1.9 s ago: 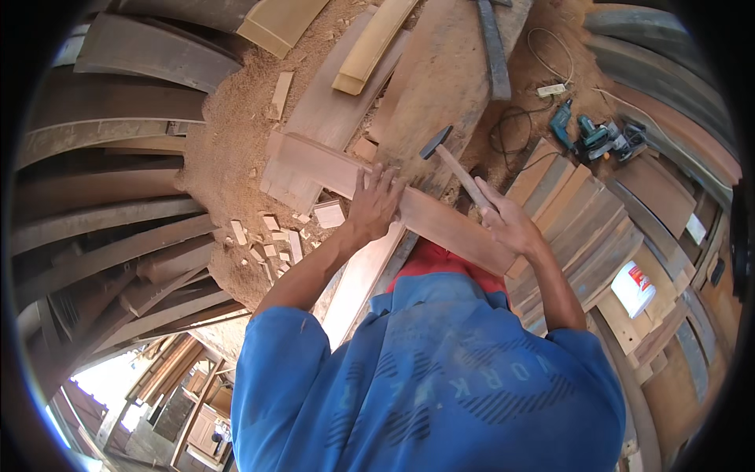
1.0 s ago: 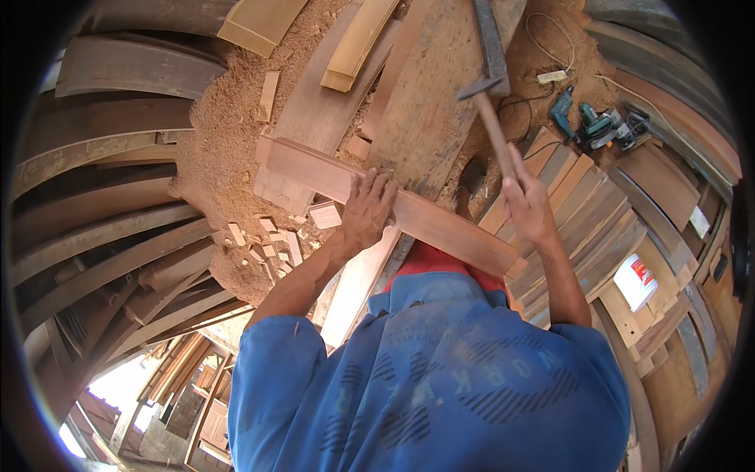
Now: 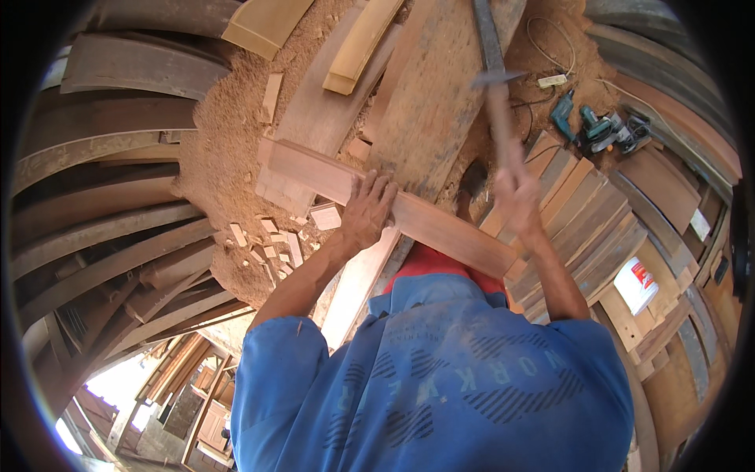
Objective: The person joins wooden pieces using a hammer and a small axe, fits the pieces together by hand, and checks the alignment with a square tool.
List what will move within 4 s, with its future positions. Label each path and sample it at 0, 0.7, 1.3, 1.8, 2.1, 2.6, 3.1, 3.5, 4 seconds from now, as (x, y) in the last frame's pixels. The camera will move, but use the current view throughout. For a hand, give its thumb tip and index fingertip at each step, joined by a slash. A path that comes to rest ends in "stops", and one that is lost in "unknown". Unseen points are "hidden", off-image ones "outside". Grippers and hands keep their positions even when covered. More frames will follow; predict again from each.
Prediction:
T-shaped wooden frame assembly: (395, 210) (389, 208) (385, 204) (377, 195) stops
small hammer with wooden handle: (503, 125) (472, 162) (450, 177) (426, 220) (413, 226) (419, 218) (439, 149) stops
left hand: (389, 220)/(394, 183) (357, 195)/(335, 158) (377, 216)/(390, 174) (303, 175)/(297, 184) (311, 175)/(319, 175) (316, 174)/(322, 174) (379, 215)/(367, 217) (377, 211)/(370, 213) (379, 213)/(371, 221)
right hand: (499, 171)/(511, 142) (491, 200)/(488, 169) (479, 218)/(474, 183) (465, 250)/(450, 216) (459, 245)/(437, 219) (465, 236)/(447, 211) (459, 185)/(463, 157) (419, 227)/(428, 201) (439, 183)/(451, 156)

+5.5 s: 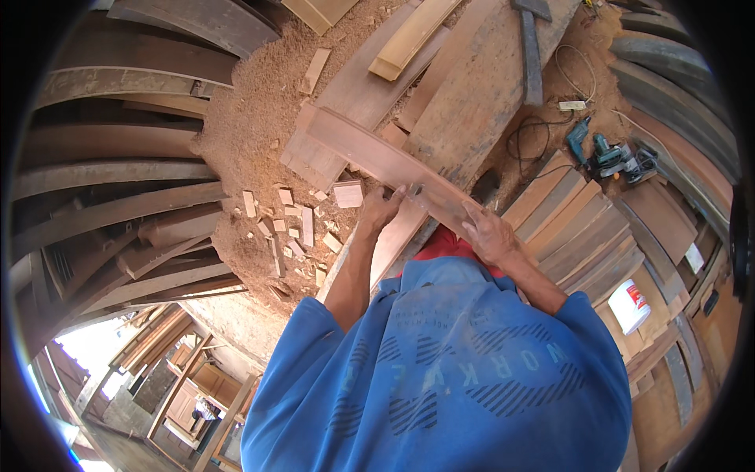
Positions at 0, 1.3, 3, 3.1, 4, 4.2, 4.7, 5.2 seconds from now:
T-shaped wooden frame assembly: (403, 177) (409, 187) (413, 192) stops
small hammer with wooden handle: (449, 211) (559, 109) (551, 121) (582, 106) (547, 116) (606, 113) (554, 145) (478, 193)
right hand: (466, 227)/(466, 203) (558, 141)/(562, 120) (556, 154)/(558, 130) (578, 135)/(584, 114) (553, 152)/(556, 123) (587, 119)/(598, 104) (539, 164)/(540, 143) (504, 195)/(502, 171)

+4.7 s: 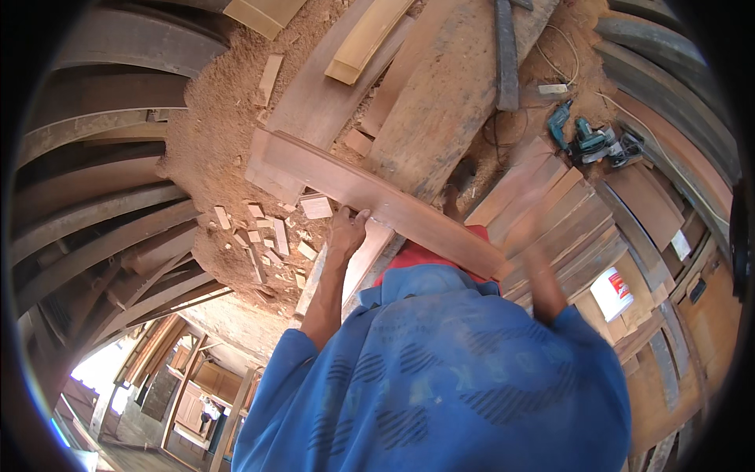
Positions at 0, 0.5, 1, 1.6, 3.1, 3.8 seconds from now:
small hammer with wooden handle: (528, 159) (445, 208) (466, 171) (457, 143) (472, 171) (447, 128)
left hand: (365, 211)/(356, 212) (366, 211)/(357, 213) (368, 211)/(358, 216) (385, 230)/(349, 207) (379, 215)/(361, 209) (389, 232)/(347, 209)
right hand: (510, 183)/(513, 156) (472, 212)/(471, 182) (476, 207)/(475, 176) (457, 180)/(460, 151) (480, 214)/(480, 181) (458, 160)/(460, 134)

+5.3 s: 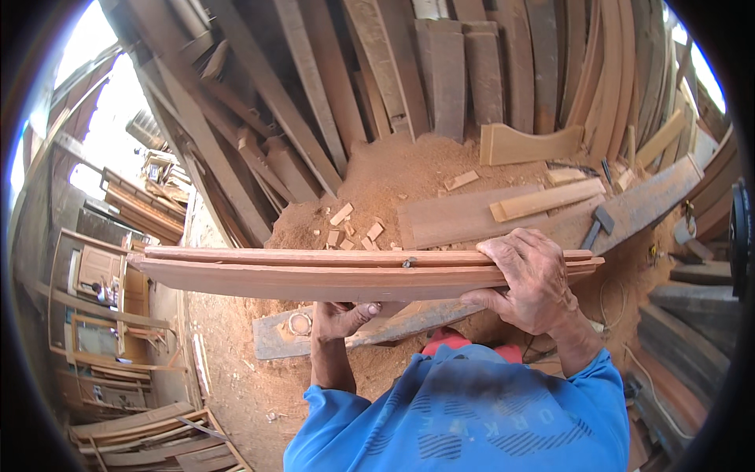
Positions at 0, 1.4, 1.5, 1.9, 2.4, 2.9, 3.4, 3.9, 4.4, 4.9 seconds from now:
T-shaped wooden frame assembly: (368, 281) (264, 251) (273, 249) (277, 256) (275, 259) (267, 265) (365, 245) (346, 261) (319, 266) (327, 241)
left hand: (378, 304)/(372, 283) (267, 274)/(263, 252) (263, 272)/(259, 253) (258, 277)/(258, 258) (261, 280)/(256, 258) (257, 286)/(252, 265) (340, 262)/(335, 237) (345, 288)/(337, 256) (277, 345)/(225, 298) (314, 262)/(273, 206)
right hand: (470, 301)/(489, 248) (313, 241)/(305, 195) (315, 243)/(305, 197) (322, 254)/(307, 193) (326, 258)/(310, 198) (314, 264)/(293, 205) (443, 264)/(446, 186) (412, 276)/(422, 192) (391, 270)/(390, 193) (398, 251)/(402, 174)

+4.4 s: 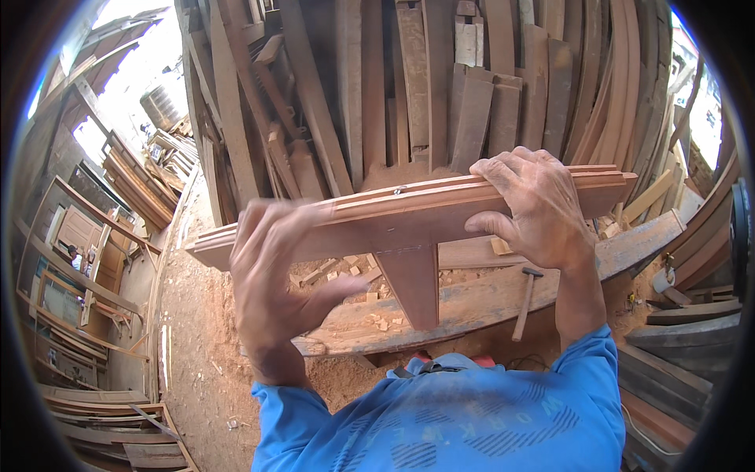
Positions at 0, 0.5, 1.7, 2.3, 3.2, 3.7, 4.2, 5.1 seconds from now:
T-shaped wooden frame assembly: (403, 224) (409, 206) (406, 213) (422, 197) (413, 226) (393, 258) (380, 244) (366, 266)
large dark mallet: (537, 252) (537, 252) (537, 252) (537, 252) (567, 277) (568, 280) (552, 294) (525, 292)
left hand: (368, 284)/(327, 223) (377, 232)/(361, 168) (394, 236)/(392, 213) (399, 218)/(390, 200) (368, 271)/(352, 247) (373, 298)/(348, 270) (341, 279)/(323, 261) (352, 306)/(333, 275)
right hand: (470, 231)/(480, 170) (472, 219)/(486, 161) (472, 220)/(487, 165) (573, 205)/(591, 178) (549, 295)/(566, 295) (556, 297)/(558, 297) (537, 289)/(538, 292) (515, 301)/(528, 296)

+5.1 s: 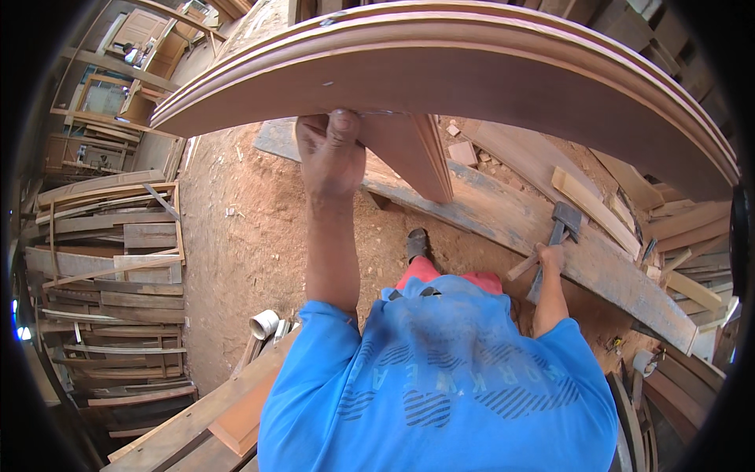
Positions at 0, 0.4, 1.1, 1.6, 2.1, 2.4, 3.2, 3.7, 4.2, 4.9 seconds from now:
T-shaped wooden frame assembly: (383, 85) (303, 89) (342, 186) (342, 225) (362, 225) (367, 210) (378, 210) (374, 210) (376, 204) (369, 200)
small hammer with wooden handle: (531, 260) (531, 260) (531, 260) (531, 260) (531, 260) (531, 260) (531, 260) (531, 260) (531, 260) (546, 243)
large dark mallet: (553, 245) (554, 244) (548, 243) (548, 243) (548, 243) (548, 243) (548, 243) (555, 255) (554, 244) (501, 237)
left hand: (338, 122)/(339, 79) (274, 130)/(274, 91) (335, 196)/(326, 171) (300, 212)/(317, 209) (334, 204)/(344, 207) (337, 192)/(349, 195) (334, 192)/(350, 205) (344, 192)/(352, 196) (362, 200)/(366, 205) (413, 227)/(408, 228)
right hand: (540, 244)/(553, 251) (545, 233)/(568, 229) (357, 212)/(356, 193) (356, 228)/(360, 212) (378, 230)/(379, 221) (383, 214)/(380, 213) (477, 226)/(479, 229) (539, 256)/(552, 267) (536, 250)/(539, 256) (526, 249)/(533, 259)

